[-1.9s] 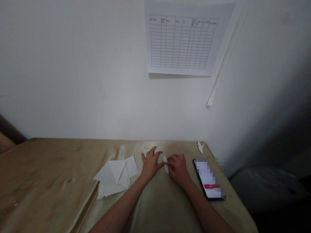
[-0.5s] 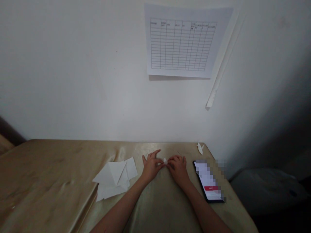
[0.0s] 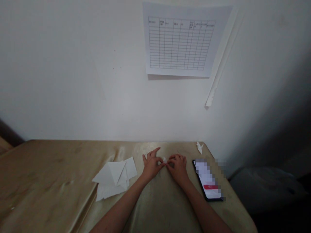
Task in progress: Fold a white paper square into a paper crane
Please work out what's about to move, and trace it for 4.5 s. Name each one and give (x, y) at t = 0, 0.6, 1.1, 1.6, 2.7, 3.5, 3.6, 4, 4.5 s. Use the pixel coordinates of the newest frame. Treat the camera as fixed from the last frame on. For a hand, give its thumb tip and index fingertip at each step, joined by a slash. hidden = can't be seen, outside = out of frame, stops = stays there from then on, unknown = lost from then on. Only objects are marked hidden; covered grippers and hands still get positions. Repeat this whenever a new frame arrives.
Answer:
left hand: (164, 165)/(163, 164) (163, 164)/(164, 163) (164, 164)/(164, 161) (164, 164)/(166, 160) (164, 165)/(164, 157) (164, 162)/(165, 158) (164, 162)/(165, 158) (163, 161)/(163, 154) (165, 164)/(166, 162)

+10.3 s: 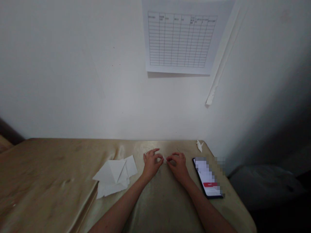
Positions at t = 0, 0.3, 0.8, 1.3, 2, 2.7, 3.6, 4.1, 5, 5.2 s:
left hand: (162, 160)/(163, 160) (163, 160)/(164, 160) (163, 160)/(164, 160) (163, 160)/(164, 159) (163, 162)/(163, 161) (165, 162)/(163, 161) (165, 166)/(166, 160) (164, 166)/(163, 155) (166, 165)/(165, 158) (167, 165)/(164, 156)

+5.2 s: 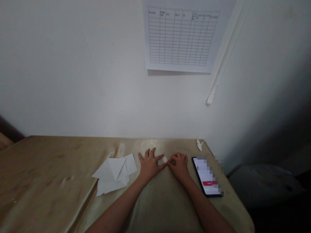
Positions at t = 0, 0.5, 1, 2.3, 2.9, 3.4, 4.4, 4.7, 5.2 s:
left hand: (167, 164)/(164, 155) (165, 164)/(165, 155) (164, 164)/(164, 155) (163, 162)/(165, 159) (163, 163)/(164, 161) stops
right hand: (169, 162)/(169, 163) (168, 161)/(168, 160) (168, 161)/(167, 159) (168, 162)/(167, 155) (169, 162)/(165, 162) (168, 162)/(164, 163) (168, 164)/(164, 164) (167, 163)/(166, 164) (167, 164)/(167, 163)

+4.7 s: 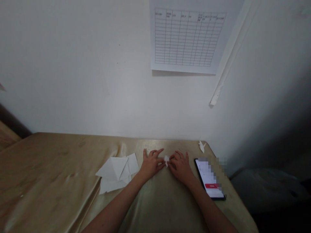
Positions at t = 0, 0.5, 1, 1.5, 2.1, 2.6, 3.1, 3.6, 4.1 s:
left hand: (165, 165)/(165, 164) (165, 165)/(167, 163) (165, 166)/(167, 162) (166, 165)/(168, 164) (165, 164)/(165, 160) (164, 164)/(165, 160) (163, 164)/(163, 156) (164, 162)/(165, 152) (162, 160)/(163, 156)

